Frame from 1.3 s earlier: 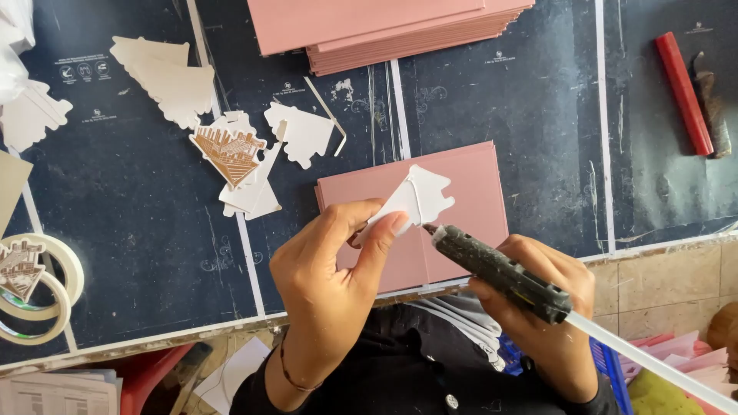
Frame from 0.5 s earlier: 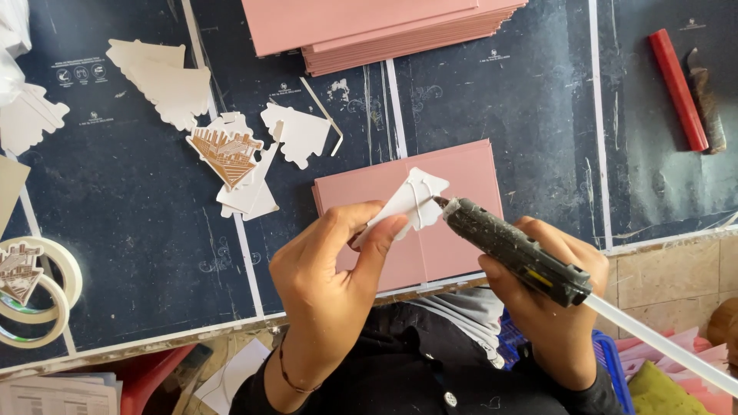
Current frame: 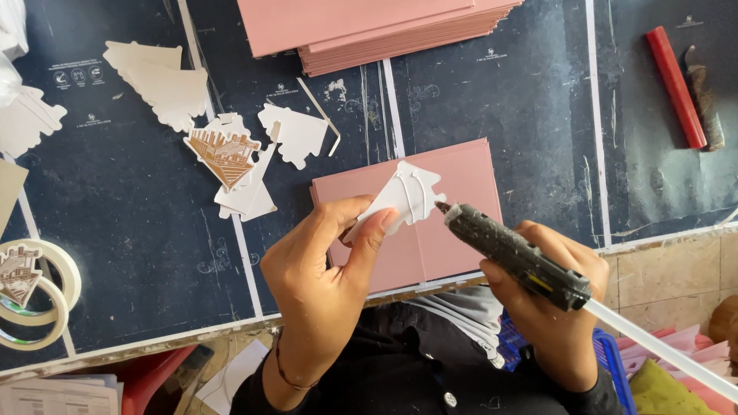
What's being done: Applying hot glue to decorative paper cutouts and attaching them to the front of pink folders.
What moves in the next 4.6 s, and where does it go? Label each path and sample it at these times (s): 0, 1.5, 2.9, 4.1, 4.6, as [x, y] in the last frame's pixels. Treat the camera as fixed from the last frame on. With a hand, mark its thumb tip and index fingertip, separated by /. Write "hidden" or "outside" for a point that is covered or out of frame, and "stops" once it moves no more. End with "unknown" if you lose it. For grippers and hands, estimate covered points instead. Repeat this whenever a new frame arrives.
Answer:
black hot glue gun: [513, 256] [625, 172] stops
house-shaped paper cutout: [405, 196] [402, 196] [409, 235] stops
left hand: [386, 217]/[372, 210] [414, 218]/[400, 218] [394, 244]/[382, 254] stops
right hand: [482, 259]/[512, 263] [416, 236]/[416, 226] [444, 226]/[448, 215] stops

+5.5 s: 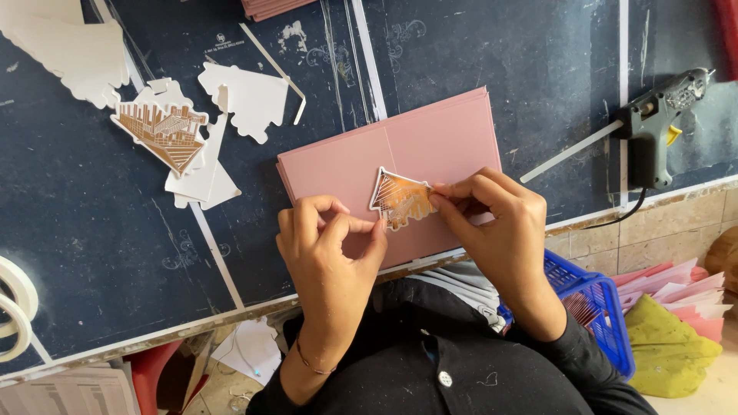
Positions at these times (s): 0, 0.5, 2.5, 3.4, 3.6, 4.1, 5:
black hot glue gun: [655, 119] [655, 119] [653, 118] [703, 145] [704, 145] [664, 178] [508, 256]
house-shaped paper cutout: [163, 134] [163, 134] [163, 134] [163, 134] [164, 131] [123, 154] [386, 211]
pink folder: [392, 182] [392, 182] hidden outside stops
left hand: [380, 224]/[367, 236] [385, 213]/[344, 192] unknown
right hand: [436, 197]/[444, 193] [438, 196]/[467, 160] [621, 141]/[670, 128] [706, 164]/[700, 129] [706, 193]/[668, 147] [644, 219]/[607, 182] [476, 265]/[496, 251]

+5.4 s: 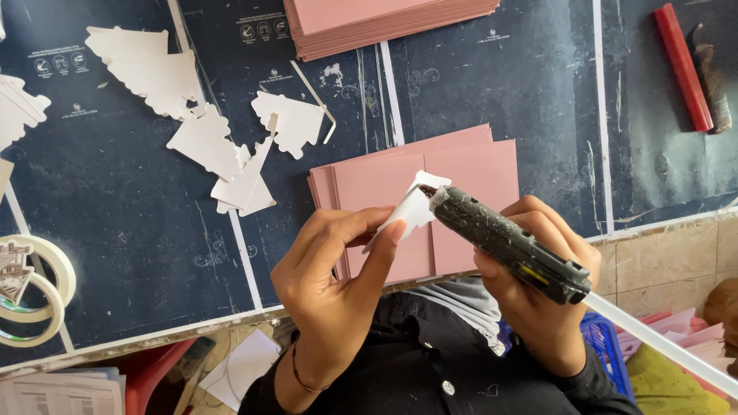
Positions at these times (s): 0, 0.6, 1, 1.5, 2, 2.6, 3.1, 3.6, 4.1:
black hot glue gun: [507, 243] [489, 253] [527, 251] [525, 233] [505, 245] [524, 230] [505, 238] [626, 167] [654, 149]
house-shaped paper cutout: [413, 205] [404, 187] [413, 193] [419, 201] [405, 188] [412, 194] [402, 187] [392, 175] [397, 168]
left hand: [397, 224]/[388, 216] [377, 215]/[366, 204] [388, 216]/[377, 206] [399, 223]/[390, 212] [378, 213]/[367, 201] [387, 217]/[376, 204] [375, 211]/[365, 200] [370, 199]/[355, 191] [387, 194]/[374, 185]
right hand: [480, 252]/[497, 248] [465, 261]/[487, 257] [494, 252]/[513, 257] [493, 241]/[512, 240] [478, 251]/[502, 250] [490, 237]/[517, 242] [478, 242]/[504, 247] [590, 182]/[618, 182] [660, 186]/[694, 144]

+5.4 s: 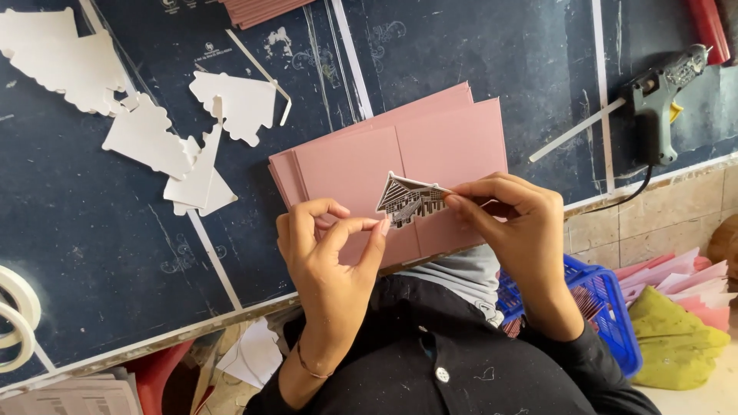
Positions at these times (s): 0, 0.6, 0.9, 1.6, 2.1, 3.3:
left hand: [386, 217]/[380, 225] [385, 212]/[378, 221] [384, 212]/[377, 221] [384, 211]/[378, 221] [384, 209]/[378, 220] [518, 205]/[503, 95]
right hand: [449, 200]/[452, 194] [444, 197]/[450, 195] [443, 196]/[451, 196] [444, 196]/[454, 199] [444, 197]/[453, 198] [532, 145]/[543, 135]

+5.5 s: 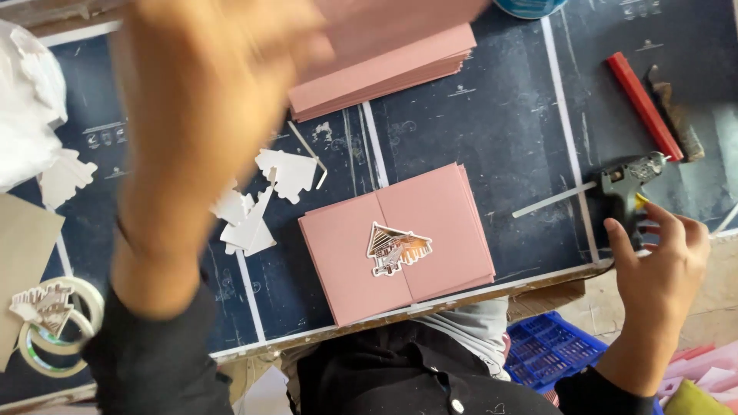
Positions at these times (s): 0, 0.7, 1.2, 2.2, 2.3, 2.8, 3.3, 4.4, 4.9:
black hot glue gun: [625, 187] [630, 190] [659, 256] [565, 248] [561, 252] [544, 239] [613, 219] [496, 294] [457, 283]
house-shaped paper cutout: [231, 206] [231, 206] [178, 201] [259, 205] [298, 216] [446, 271] [416, 244] [377, 235] [383, 243]
right hand: [616, 222]/[650, 208] [623, 205]/[646, 203] [680, 251]/[668, 231] [556, 268]/[542, 247] [539, 269]/[534, 250] [497, 251]/[502, 252] [590, 220]/[580, 220] [471, 297]/[478, 289] [433, 284]/[462, 283]

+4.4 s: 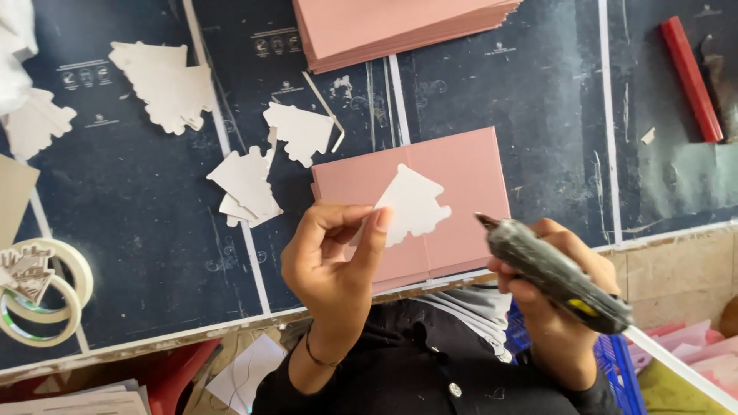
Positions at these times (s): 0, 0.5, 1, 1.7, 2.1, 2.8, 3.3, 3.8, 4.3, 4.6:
black hot glue gun: [553, 274] [506, 260] [509, 257] [510, 279] [521, 255] [502, 271] [513, 258] [594, 192] [646, 161] [646, 161]
house-shaped paper cutout: [411, 204] [421, 213] [425, 215] [418, 203] [426, 214] [411, 197] [410, 204] [405, 198] [402, 162] [421, 171]
left hand: [383, 215]/[369, 218] [399, 224]/[387, 230] [405, 228]/[391, 231] [391, 219]/[373, 217] [399, 228]/[385, 230] [381, 217]/[362, 217] [381, 219]/[362, 218] [375, 204]/[359, 192] [390, 204]/[380, 206] [408, 211]/[398, 216]
right hand: [512, 276]/[512, 268] [470, 261]/[496, 261] [469, 258]/[504, 260] [468, 274]/[503, 282] [476, 252]/[516, 260] [462, 267]/[500, 282] [468, 255]/[505, 270] [548, 210]/[587, 205] [615, 166]/[669, 147] [414, 229]/[436, 210]

